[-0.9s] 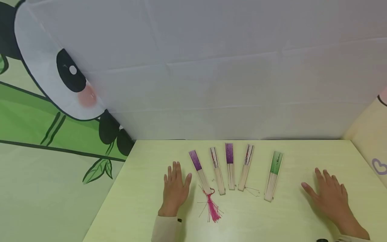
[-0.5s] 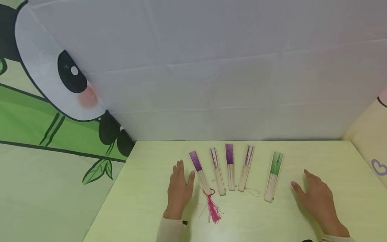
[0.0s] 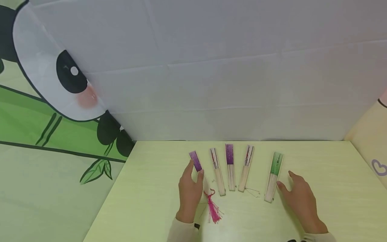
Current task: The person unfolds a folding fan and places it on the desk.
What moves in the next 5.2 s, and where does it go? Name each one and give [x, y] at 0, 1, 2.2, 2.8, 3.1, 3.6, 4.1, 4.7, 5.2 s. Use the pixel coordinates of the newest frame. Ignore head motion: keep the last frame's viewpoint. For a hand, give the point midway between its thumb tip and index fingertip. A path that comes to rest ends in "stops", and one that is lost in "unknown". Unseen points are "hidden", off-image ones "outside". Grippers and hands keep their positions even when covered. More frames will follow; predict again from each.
green folding fan: [273, 177] [273, 172] [265, 177] [257, 179] [258, 180] [259, 178] [259, 176] [261, 168] [263, 159]
left hand: [192, 165] [228, 167] [250, 174] [249, 177] [251, 179] [250, 177] [247, 175] [245, 171] [244, 164]
right hand: [277, 176] [268, 172] [263, 176] [253, 180] [255, 179] [258, 178] [262, 176] [268, 170] [275, 163]

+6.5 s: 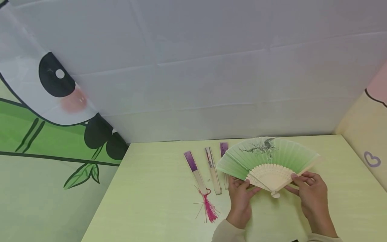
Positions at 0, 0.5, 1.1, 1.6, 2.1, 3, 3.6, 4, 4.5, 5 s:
green folding fan: [270, 164] [280, 162] [294, 160] [303, 160] [303, 162] [301, 162] [300, 159] stops
left hand: [241, 174] [250, 174] [262, 176] [266, 179] [263, 178] [258, 179] [257, 180] [252, 175] [239, 168] [225, 160]
right hand: [289, 174] [302, 172] [317, 173] [325, 171] [322, 171] [324, 172] [324, 171] [321, 167] [294, 163] [271, 161]

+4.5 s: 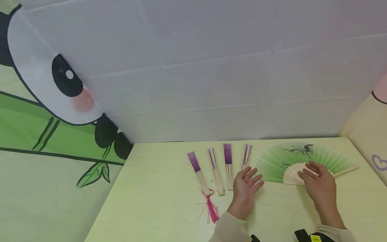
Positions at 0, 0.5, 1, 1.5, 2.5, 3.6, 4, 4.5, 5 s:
left hand: [242, 169] [229, 160] [217, 159] [210, 160] [216, 159] [232, 165] [234, 166] [239, 169] [241, 170]
right hand: [299, 165] [275, 162] [258, 163] [246, 164] [240, 165] [239, 171] [238, 174] [241, 171] [243, 171]

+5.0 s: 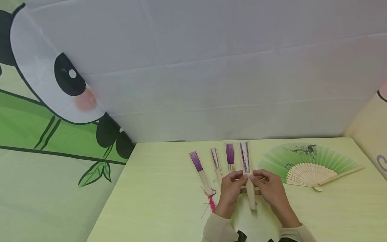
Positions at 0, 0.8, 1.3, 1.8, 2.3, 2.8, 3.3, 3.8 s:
white folding fan with red blossoms: [248, 175] [250, 171] [253, 170] [256, 168] [259, 166] [262, 165] [267, 165] [274, 167]
left hand: [242, 173] [238, 173] [236, 174] [235, 174] [235, 174] [234, 174] [238, 176] [244, 179]
right hand: [245, 174] [254, 171] [262, 171] [269, 171] [275, 172] [280, 173] [287, 176] [297, 180]

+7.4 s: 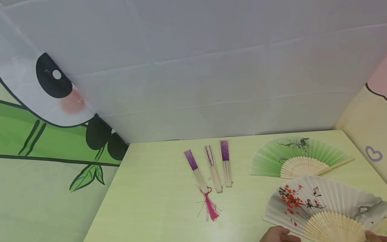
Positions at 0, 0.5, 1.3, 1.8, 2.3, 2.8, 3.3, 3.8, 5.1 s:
left hand: [288, 235] [265, 210] [230, 178] [217, 171] [210, 168] [205, 166] [201, 163] [206, 161] [217, 163]

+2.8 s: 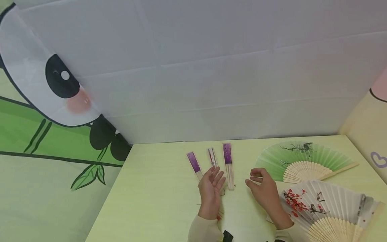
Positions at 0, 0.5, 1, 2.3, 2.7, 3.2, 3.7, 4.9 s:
purple folding fan without tassel: [229, 166] [229, 166] [229, 166] [228, 167] [229, 169] [233, 174] [237, 177] [239, 172]
left hand: [207, 168] [203, 165] [208, 162] [219, 165] [221, 166] [226, 172] [230, 175] [222, 174]
right hand: [243, 174] [233, 170] [227, 168] [227, 170] [228, 174] [231, 177] [235, 176] [248, 173]

